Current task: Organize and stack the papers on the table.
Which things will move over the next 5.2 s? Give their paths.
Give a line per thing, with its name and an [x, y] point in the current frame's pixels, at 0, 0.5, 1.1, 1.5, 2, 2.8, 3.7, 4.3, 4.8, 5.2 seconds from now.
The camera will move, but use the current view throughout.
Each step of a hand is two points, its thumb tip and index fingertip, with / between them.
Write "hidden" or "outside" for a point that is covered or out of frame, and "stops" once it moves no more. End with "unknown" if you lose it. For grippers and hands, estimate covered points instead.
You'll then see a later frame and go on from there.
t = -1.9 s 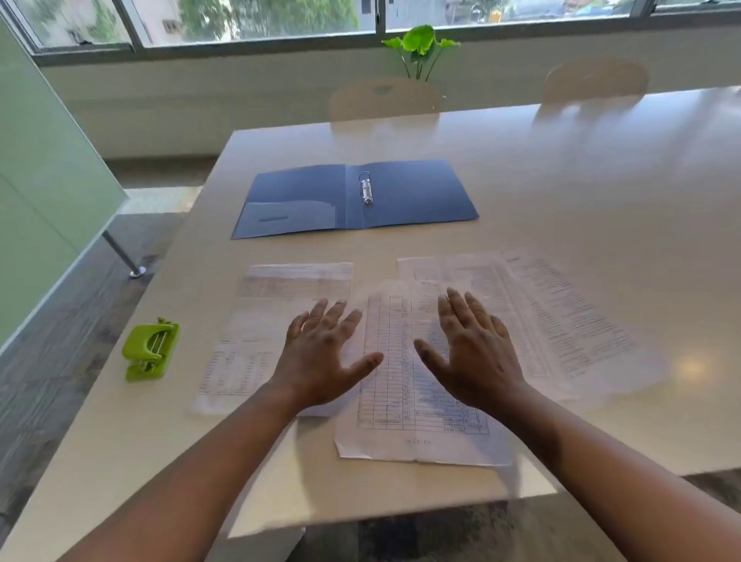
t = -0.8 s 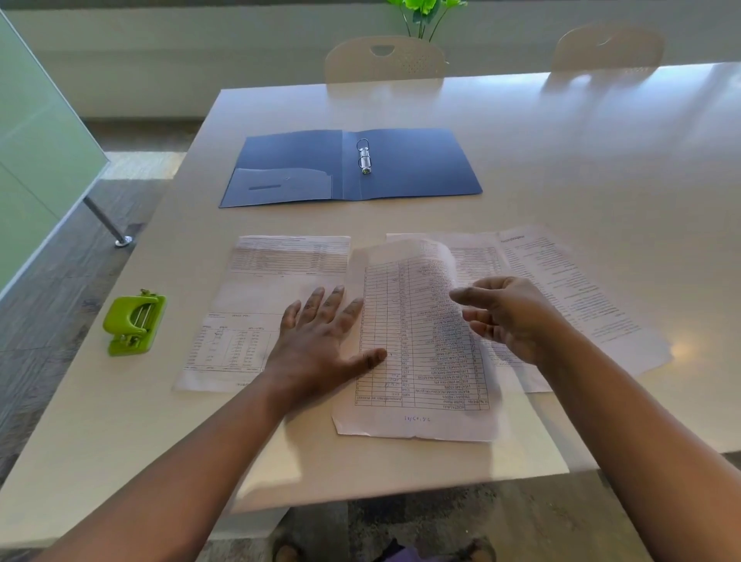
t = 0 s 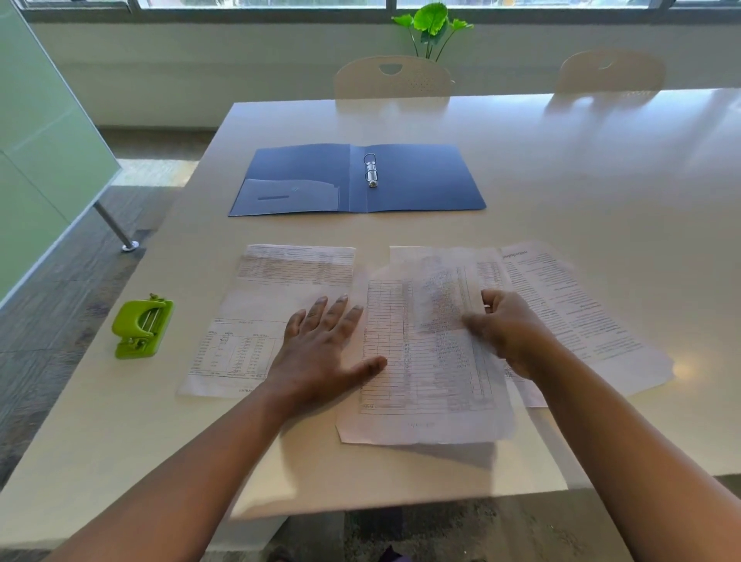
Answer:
paper sheet with printed table: [426, 348] [424, 322] [383, 332] [380, 331] [365, 335] [324, 255] [314, 243] [319, 239] [349, 302] [391, 318]
printed form sheets: [269, 315] [269, 315] [267, 337] [263, 338] [264, 345] [207, 218] hidden hidden hidden hidden
left hand: [384, 356]/[358, 299] [312, 298]/[302, 272] [299, 318]/[241, 301] [294, 322]/[255, 308] [264, 303]/[269, 297] [245, 237]/[243, 212] [264, 260]/[262, 238] [270, 263]/[276, 244] [310, 303]/[317, 292] [351, 310]/[357, 304]
right hand: [463, 316]/[459, 305] [467, 302]/[458, 288] [426, 304]/[432, 276] [423, 308]/[430, 282] [406, 308]/[409, 289] [380, 273]/[384, 248] [369, 279]/[363, 261] [371, 278]/[365, 261] [438, 289]/[450, 275] [483, 316]/[528, 298]

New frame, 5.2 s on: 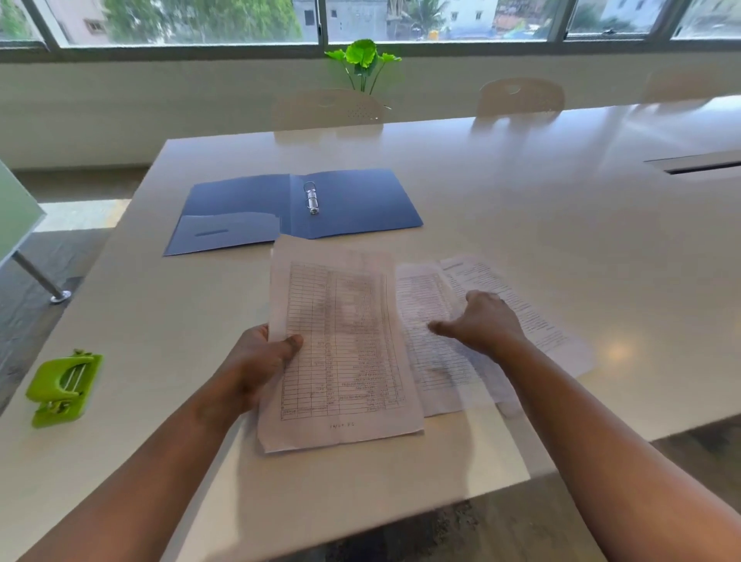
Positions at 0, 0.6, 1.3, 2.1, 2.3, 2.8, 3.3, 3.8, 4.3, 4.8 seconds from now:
paper sheet with printed table: [338, 342] [343, 343] [300, 334] [263, 333] hidden hidden hidden hidden hidden hidden
paper sheet with printed table: [438, 342] [440, 331] [445, 285] [347, 300] [335, 301] [322, 246] [322, 266] [318, 287] [353, 331] [344, 344]
paper sheet with two-column text: [527, 319] [527, 319] [527, 319] [527, 319] [527, 319] [527, 319] [527, 319] [527, 319] [485, 332] [473, 326]
left hand: [299, 339]/[304, 332] [303, 338]/[305, 332] [260, 332]/[263, 323] [269, 295]/[284, 293] [251, 277]/[288, 275] [276, 263]/[270, 252] [286, 284]/[276, 264] [286, 296]/[281, 289] [315, 337]/[322, 328] [308, 347]/[315, 338]
right hand: [427, 328]/[467, 306] [433, 340]/[465, 308] [485, 259]/[481, 272] [402, 275]/[389, 275] [392, 277]/[385, 271] [383, 254]/[380, 237] [372, 273]/[370, 252] [427, 268]/[431, 272] [495, 319]/[528, 298] [515, 315]/[522, 306]

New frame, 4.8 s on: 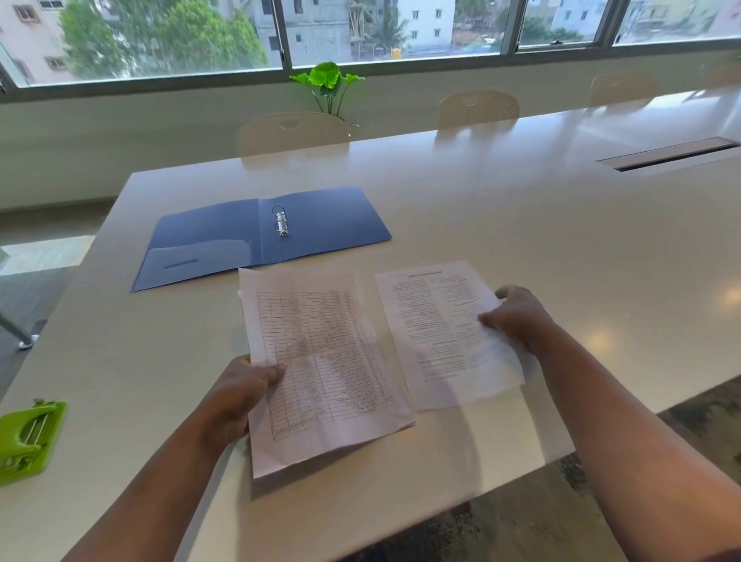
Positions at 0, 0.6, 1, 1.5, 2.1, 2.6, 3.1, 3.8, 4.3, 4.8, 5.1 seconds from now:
paper sheet with printed table: [318, 365] [275, 346] [289, 262] [253, 262] [212, 273] hidden hidden hidden hidden hidden hidden
paper sheet with two-column text: [446, 334] [412, 329] [335, 361] [300, 342] [294, 305] [280, 297] [280, 290] [289, 296] [248, 286] [256, 273] [290, 282]
left hand: [281, 372]/[288, 363] [251, 349]/[260, 339] [278, 316]/[288, 312] [267, 324]/[268, 319] [260, 317]/[258, 300] [263, 306]/[257, 286] [261, 300]/[251, 276] [275, 323]/[268, 302] [243, 314]/[240, 303] [228, 306]/[213, 286] [178, 299]/[169, 283]
right hand: [483, 320]/[489, 310] [437, 268]/[428, 277] [341, 278]/[322, 285] [323, 277]/[308, 240] [357, 268]/[349, 267] [336, 272]/[336, 257] [335, 293]/[328, 269] [337, 321]/[329, 293] [347, 320]/[355, 310] [339, 310]/[333, 294] [376, 289]/[366, 280]

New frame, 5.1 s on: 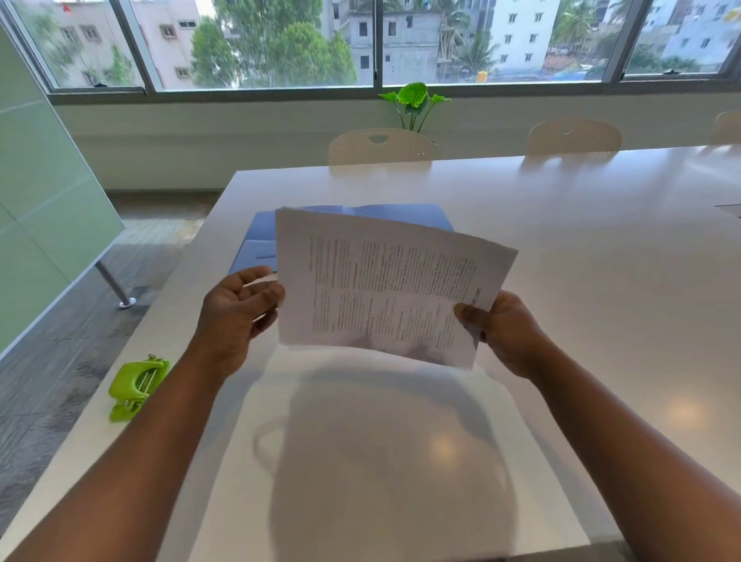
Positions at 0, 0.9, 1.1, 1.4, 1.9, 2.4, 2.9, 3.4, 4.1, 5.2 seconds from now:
paper sheet with two-column text: [388, 290] [382, 311] [383, 316] [382, 317] [385, 316] [385, 313] [406, 280] [364, 264] [377, 288] [370, 295]
left hand: [279, 289]/[273, 273] [325, 319]/[318, 294] [325, 328]/[319, 299] [327, 338]/[320, 308] [333, 344]/[326, 313] [311, 322]/[309, 310] [323, 319]/[322, 322] [333, 297]/[331, 275] [329, 296]/[326, 279] [346, 315]/[337, 297]
right hand: [458, 310]/[450, 299] [452, 333]/[445, 314] [449, 340]/[443, 319] [445, 343]/[440, 319] [447, 345]/[442, 319] [449, 344]/[442, 314] [444, 336]/[443, 311] [435, 320]/[434, 302] [414, 313]/[408, 290] [404, 311]/[398, 301]

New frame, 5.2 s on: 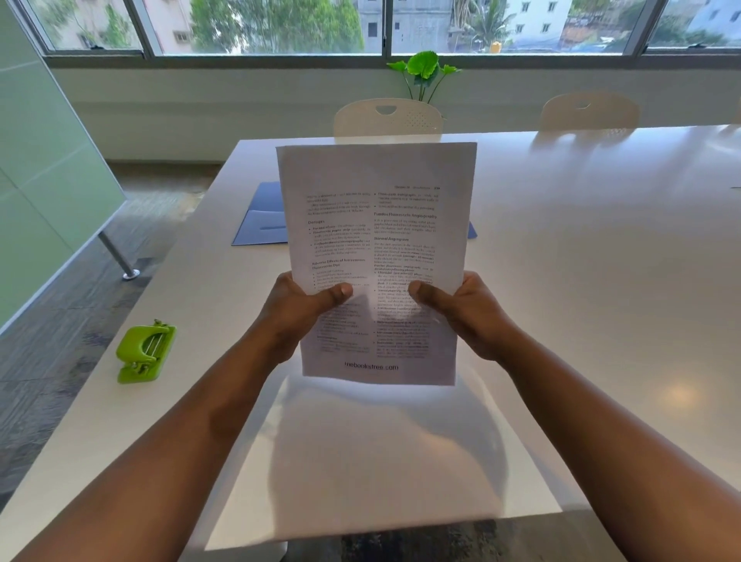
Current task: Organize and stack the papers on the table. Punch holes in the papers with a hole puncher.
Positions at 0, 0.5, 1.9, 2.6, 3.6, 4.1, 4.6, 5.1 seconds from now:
paper sheet with two-column text: [376, 264] [370, 293] [332, 319] [340, 318] [447, 310] [446, 303] [431, 313] [434, 303]
green hole punch: [145, 352] [145, 352] hidden [193, 330] [348, 322] [349, 307] stops
left hand: [352, 284]/[343, 266] [344, 308]/[340, 288] [175, 322]/[151, 312] [176, 320]/[181, 307] [331, 297]/[328, 289] [385, 327]/[388, 320] [380, 335]/[379, 325] [374, 332]/[375, 328]
right hand: [411, 281]/[405, 271] [404, 292]/[398, 288] [359, 316]/[353, 315] [369, 313]/[363, 311] [474, 316]/[464, 308] [473, 309]/[463, 300] [461, 320]/[457, 307] [463, 320]/[460, 309]

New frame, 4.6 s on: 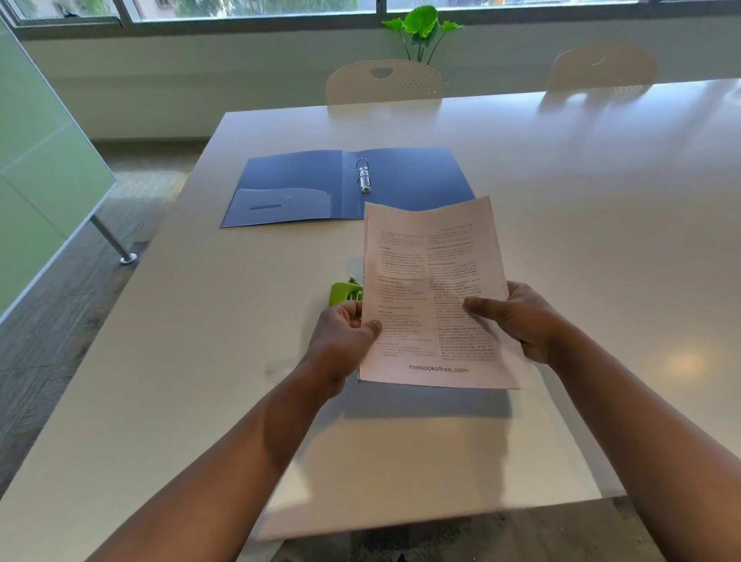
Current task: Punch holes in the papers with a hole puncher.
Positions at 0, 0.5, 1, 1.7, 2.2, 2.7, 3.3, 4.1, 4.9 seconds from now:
paper sheet with two-column text: [433, 295] [436, 285] [438, 288] [424, 293] [414, 305] [418, 294] [414, 283] [416, 286] [416, 291]
left hand: [378, 321]/[378, 310] [373, 318]/[373, 313] [328, 277]/[328, 296] [332, 286]/[333, 299] [334, 288]/[333, 301] [335, 285]/[338, 299] [343, 283]/[343, 290] [342, 284]/[343, 289] [350, 297]/[335, 289]
right hand: [465, 302]/[460, 288] [467, 303]/[464, 290] [468, 306]/[467, 293] [449, 297]/[450, 283] [444, 311]/[446, 301] [442, 301]/[446, 290] [441, 294]/[441, 281] stops

